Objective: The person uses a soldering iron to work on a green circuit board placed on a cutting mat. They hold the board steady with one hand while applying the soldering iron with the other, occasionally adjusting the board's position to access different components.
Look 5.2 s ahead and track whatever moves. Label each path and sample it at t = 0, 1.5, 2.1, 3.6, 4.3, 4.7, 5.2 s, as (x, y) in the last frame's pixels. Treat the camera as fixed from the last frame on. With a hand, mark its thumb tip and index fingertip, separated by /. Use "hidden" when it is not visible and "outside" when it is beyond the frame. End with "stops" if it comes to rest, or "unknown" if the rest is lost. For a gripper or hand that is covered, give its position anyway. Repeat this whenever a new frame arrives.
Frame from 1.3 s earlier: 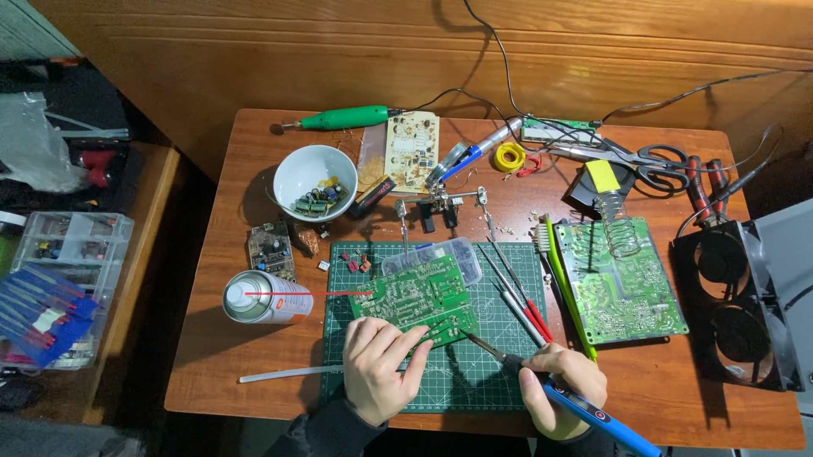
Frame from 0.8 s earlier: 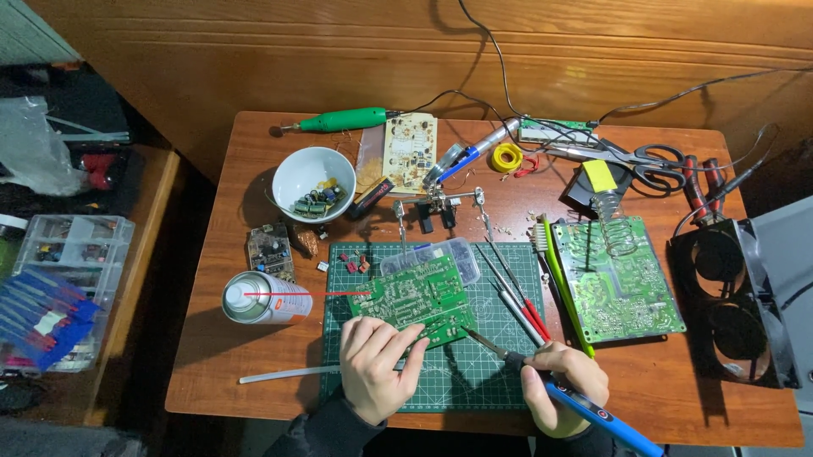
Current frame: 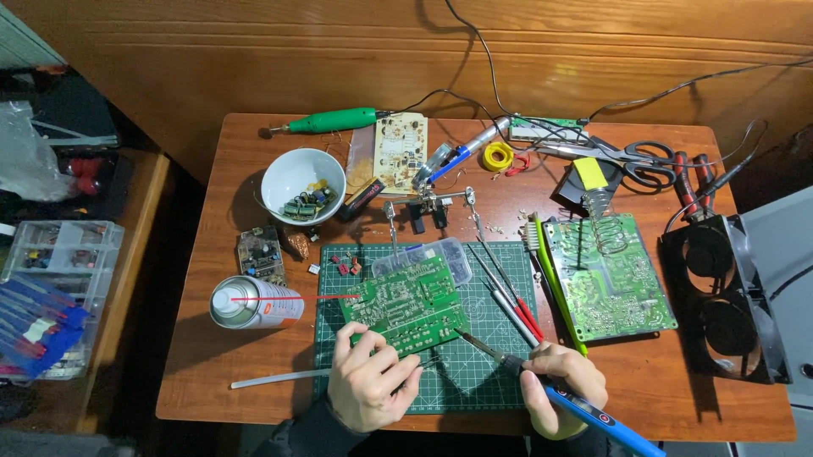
blue soldering iron: (560, 395) (557, 391) (551, 394) (542, 396) stops
left hand: (418, 363)/(412, 364) (424, 341)/(420, 342) (419, 339)/(417, 337) stops
right hand: (525, 371)/(525, 371) (523, 361)/(523, 366) (512, 364)/(514, 367) (508, 372)/(512, 375) stops

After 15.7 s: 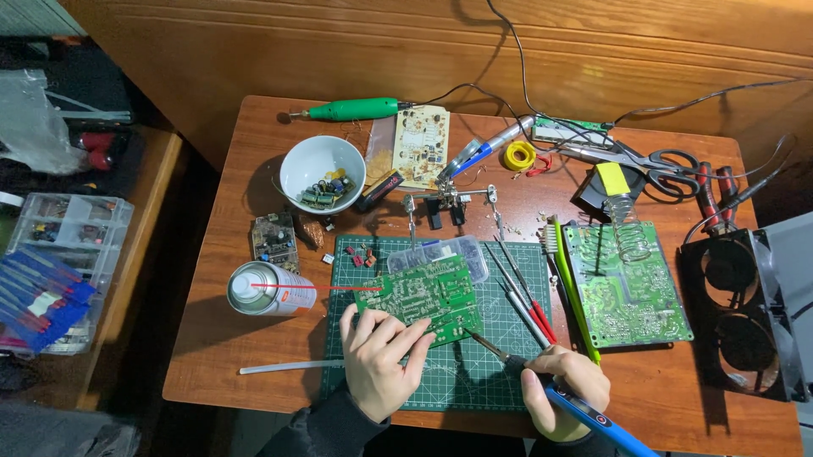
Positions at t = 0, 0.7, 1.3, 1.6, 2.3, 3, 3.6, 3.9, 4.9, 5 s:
blue soldering iron: (558, 395) (561, 395) (567, 398) (564, 396) (568, 398) (567, 398) (568, 397) stops
left hand: (433, 334)/(429, 325) (432, 334)/(428, 325) (433, 332)/(428, 325) (432, 332)/(428, 324) (432, 333)/(428, 324) (432, 332)/(427, 324) (431, 332)/(427, 323) (431, 332)/(427, 325) (433, 361)/(428, 362) (435, 363)/(430, 364)
right hand: (525, 365)/(528, 371) (527, 367)/(530, 373) (532, 368)/(535, 376) (529, 367)/(532, 375) (532, 366)/(536, 374) (531, 365)/(534, 374) (533, 367)/(534, 375) (532, 368)/(535, 376) (558, 382)/(561, 381) (559, 382)/(561, 379)

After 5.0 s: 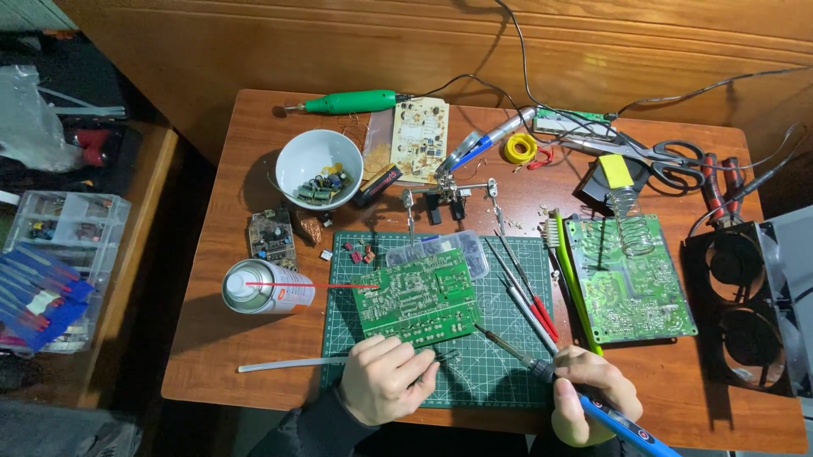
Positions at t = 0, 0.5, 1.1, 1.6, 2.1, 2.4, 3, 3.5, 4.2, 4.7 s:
black tweezers: (434, 362) (439, 363) (439, 363) (441, 342) stops
left hand: (435, 360)/(430, 360) (439, 363)/(434, 358) (441, 362)/(430, 367) (445, 336)/(434, 351) (445, 331)/(441, 332) (441, 329)/(437, 332) (437, 330)/(432, 332) (441, 344)/(438, 340) stops
right hand: (561, 379)/(563, 375) (559, 377)/(561, 376) (557, 375)/(559, 374) (564, 367)/(563, 367) (553, 360)/(552, 363) (551, 358)/(549, 363) (538, 352)/(539, 360) stops

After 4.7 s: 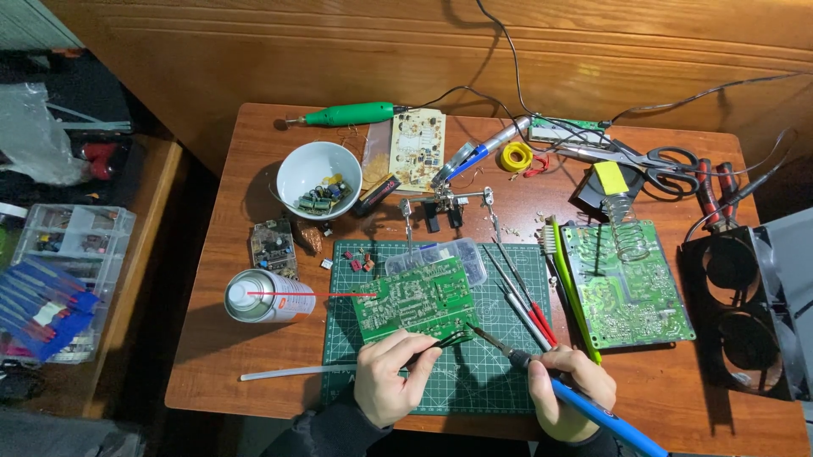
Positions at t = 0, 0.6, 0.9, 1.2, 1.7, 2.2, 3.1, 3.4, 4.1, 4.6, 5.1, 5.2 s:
blue soldering iron: (567, 392) (568, 392) (567, 392) (568, 391) (572, 393) (569, 392) (567, 394) (564, 394) (565, 394) (544, 395) stops
right hand: (534, 359)/(536, 367) (535, 360)/(541, 369) (535, 359)/(540, 366) (535, 357)/(541, 366) (547, 361)/(548, 369) (539, 361)/(542, 369) (537, 362)/(539, 372) (534, 361)/(534, 370) (539, 363)/(541, 373) (514, 375)/(518, 374) stops

